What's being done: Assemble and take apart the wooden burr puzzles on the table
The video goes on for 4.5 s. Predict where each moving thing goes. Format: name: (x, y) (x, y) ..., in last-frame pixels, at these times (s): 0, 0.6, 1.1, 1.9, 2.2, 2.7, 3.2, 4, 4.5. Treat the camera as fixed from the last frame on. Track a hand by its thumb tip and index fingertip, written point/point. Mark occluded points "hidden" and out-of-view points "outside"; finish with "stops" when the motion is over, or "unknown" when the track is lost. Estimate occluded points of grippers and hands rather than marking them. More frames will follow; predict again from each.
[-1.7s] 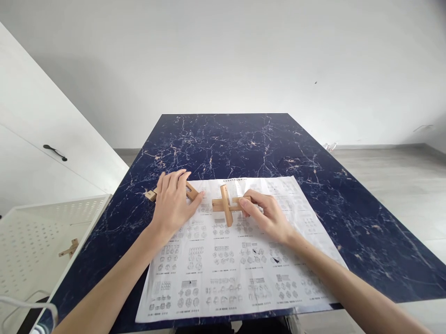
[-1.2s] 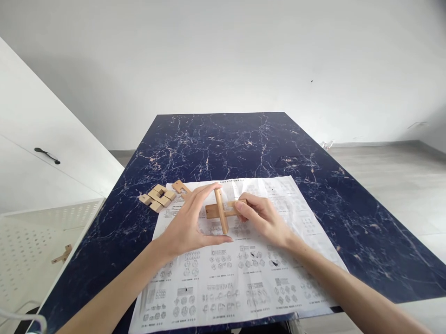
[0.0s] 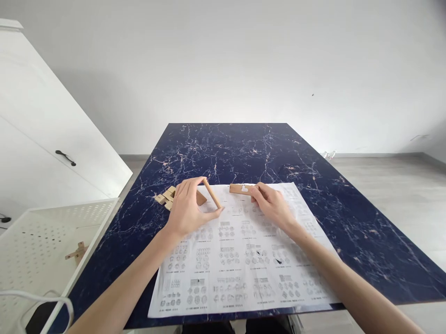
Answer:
flat wooden piece with side notch: (200, 198) (200, 198) (200, 198) (200, 198) (200, 198) (189, 201) (189, 208) stops
flat wooden piece with closed slot: (212, 194) (200, 194) (203, 193) (202, 193) (200, 194) (197, 195) (194, 201) stops
flat wooden piece with side notch: (243, 189) (213, 188) (210, 187) (207, 187) (206, 188) (203, 189) (199, 195) (203, 196) (203, 196)
notched light wooden block: (163, 201) (163, 201) (163, 201) (163, 201) (163, 201) (171, 213) (172, 228) (166, 227) (166, 227)
notched light wooden block marked 2: (169, 196) hidden hidden hidden hidden (175, 207) (177, 220) (173, 218) (173, 218)
notched light wooden block: (173, 191) hidden hidden hidden hidden (180, 201) (183, 215) (179, 212) (179, 212)
left hand: (221, 208)/(208, 181) (213, 202)/(199, 185) (216, 203)/(199, 180) (214, 201)/(200, 186) (213, 202)/(196, 180) (189, 211)/(178, 189) (188, 221)/(175, 200) (174, 253)/(154, 222) (173, 251)/(151, 225)
right hand: (250, 187)/(256, 203) (218, 190)/(224, 199) (213, 190)/(218, 195) (215, 198)/(206, 191) (215, 199)/(205, 191) (212, 204)/(202, 191) (210, 210)/(198, 198) (307, 253)/(290, 231) (326, 251)/(305, 239)

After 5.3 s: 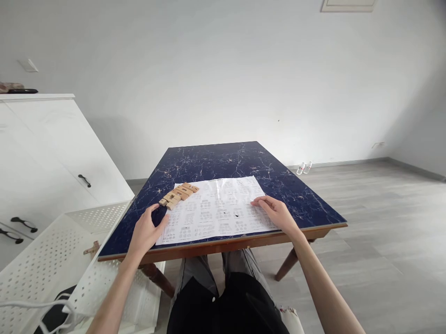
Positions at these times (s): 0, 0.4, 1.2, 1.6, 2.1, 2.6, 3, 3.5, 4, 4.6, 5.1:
notched light wooden block: (167, 203) (167, 203) (167, 203) (168, 204) (169, 201) (187, 207) (216, 211) (212, 215) (211, 214) (205, 225) (216, 214)
notched light wooden block marked 2: (171, 199) (171, 199) (171, 199) (172, 200) (173, 200) (191, 205) (217, 209) (215, 214) (211, 219) stops
notched light wooden block: (175, 197) (175, 197) (175, 197) (176, 197) (176, 196) (196, 201) (229, 206) (230, 205) (233, 203) (239, 200) (240, 208)
left hand: (168, 214)/(160, 205) (168, 215)/(161, 206) (168, 216)/(160, 206) (178, 206)/(163, 193) (181, 201)/(169, 191) (200, 209)/(190, 194) (230, 213)/(220, 197) (226, 223)/(215, 200) (218, 221)/(208, 201) (196, 208)/(213, 230) (216, 214)/(221, 209)
right hand: (259, 201)/(254, 203) (259, 201)/(255, 202) (260, 201)/(256, 202) (261, 201)/(256, 203) (262, 201)/(257, 203) (260, 200)/(257, 203) (241, 204)/(237, 205) (232, 211)/(233, 202) (231, 207)/(234, 206) (244, 206)/(241, 204) (241, 215)/(234, 209)

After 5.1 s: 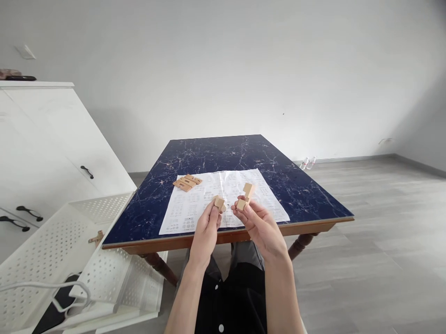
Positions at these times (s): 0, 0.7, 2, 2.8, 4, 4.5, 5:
notched light wooden block: (219, 204) (216, 214) (211, 204) (223, 208) (226, 204) (230, 205) (229, 219)
notched light wooden block: (245, 198) (222, 207) (239, 205) (241, 206) (225, 211) stops
left hand: (219, 204)/(224, 200) (225, 215)/(220, 200) (206, 205)/(218, 213) (220, 207)/(228, 210) (228, 213)/(235, 208) (235, 217)/(232, 200) (238, 225)/(232, 204)
right hand: (246, 204)/(238, 199) (222, 212)/(215, 209) (241, 205)/(241, 193) (244, 206)/(237, 199) (233, 208)/(232, 221) (237, 206)/(238, 210) (237, 202)/(237, 214)

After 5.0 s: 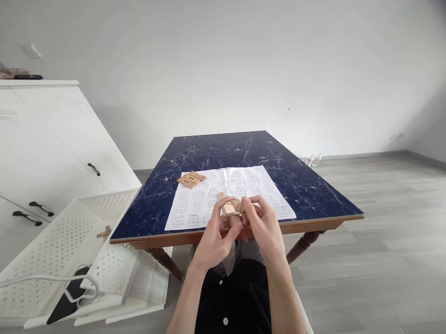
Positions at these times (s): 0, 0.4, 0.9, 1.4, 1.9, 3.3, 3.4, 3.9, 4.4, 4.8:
notched light wooden block: (235, 215) (232, 221) (229, 225) (229, 225) (231, 221) (191, 206) (192, 205) (208, 188) (210, 162) (211, 167)
notched light wooden block marked 2: (221, 196) (221, 196) (221, 196) (221, 196) (221, 196) (221, 199) (221, 199) (223, 182) (226, 160) (220, 162)
notched light wooden block: (232, 208) (231, 209) (228, 211) (228, 211) (230, 212) (190, 200) (191, 199) (206, 181) (209, 156) (211, 162)
left hand: (244, 221)/(237, 200) (229, 207)/(234, 204) (227, 208)/(231, 210) (227, 206)/(235, 206) (243, 233)/(238, 207) (202, 204)/(195, 197) (204, 205)/(194, 196) (217, 192)/(205, 176) (218, 166)/(209, 154) (218, 169)/(210, 159)
right hand: (243, 198)/(243, 210) (236, 203)/(241, 214) (234, 205)/(237, 221) (234, 204)/(238, 219) (236, 203)/(237, 212) (223, 197)/(227, 198) (221, 201)/(225, 200) (229, 181)/(224, 189) (231, 153)/(225, 166) (220, 158)/(226, 168)

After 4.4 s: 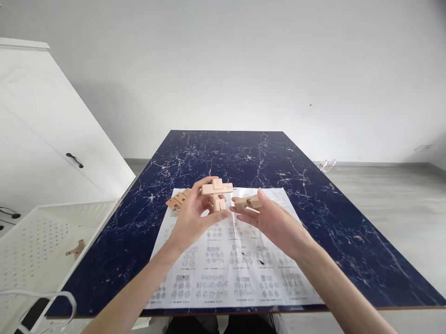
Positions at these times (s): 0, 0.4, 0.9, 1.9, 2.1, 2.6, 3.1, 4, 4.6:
notched light wooden block: (219, 199) (218, 197) (225, 203) (230, 214) (230, 215) (230, 216) (233, 209) (230, 217) (228, 216)
notched light wooden block marked 2: (247, 202) (233, 194) (237, 200) (236, 208) (236, 209) (236, 210) (238, 212) (233, 210) (231, 211)
notched light wooden block: (217, 188) (218, 189) (222, 195) (226, 203) (226, 204) (226, 205) (228, 214) (223, 205) (221, 209)
left hand: (232, 211)/(217, 181) (228, 203)/(216, 180) (233, 209)/(225, 186) (239, 222)/(232, 194) (239, 222)/(232, 195) (239, 224)/(230, 199) (235, 217)/(231, 202) (239, 229)/(229, 201) (238, 227)/(230, 197)
right hand: (256, 191)/(242, 208) (234, 186)/(240, 200) (236, 203)/(233, 198) (236, 211)/(234, 207) (236, 210)/(236, 208) (235, 211)/(236, 210) (231, 216)/(237, 207) (237, 205)/(234, 209) (234, 198)/(245, 220)

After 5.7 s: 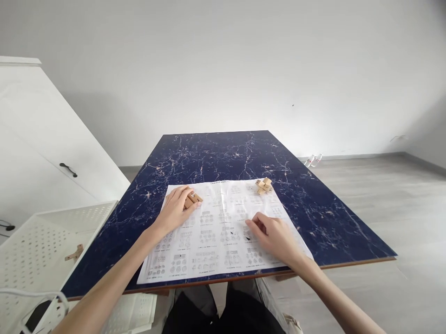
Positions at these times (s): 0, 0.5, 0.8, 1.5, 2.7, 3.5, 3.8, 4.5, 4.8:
flat wooden piece with side notch: (187, 202) hidden hidden hidden (182, 240) (189, 240) (189, 240) hidden hidden
flat wooden piece with closed slot: (192, 199) (191, 206) (197, 210) (199, 211) (203, 233) (203, 231) (204, 231) (232, 253) (236, 257)
flat wooden piece with side notch: (197, 197) (199, 203) (205, 203) (206, 209) (216, 234) (227, 229) (231, 234) (249, 257) (250, 270)
left hand: (199, 203)/(196, 191) (206, 214)/(194, 191) (212, 222)/(203, 195) (219, 223)/(210, 197) (196, 253)/(190, 212) (203, 249)/(198, 208) (213, 253)/(210, 212) (246, 302)/(231, 210) (246, 308)/(240, 222)
right hand: (248, 220)/(258, 233) (251, 222)/(256, 233) (252, 222)/(256, 232) (250, 221)/(254, 230) (213, 250)/(216, 240) (229, 246)/(227, 233) (234, 245)/(234, 234) (267, 280)/(249, 257) (270, 291)/(247, 266)

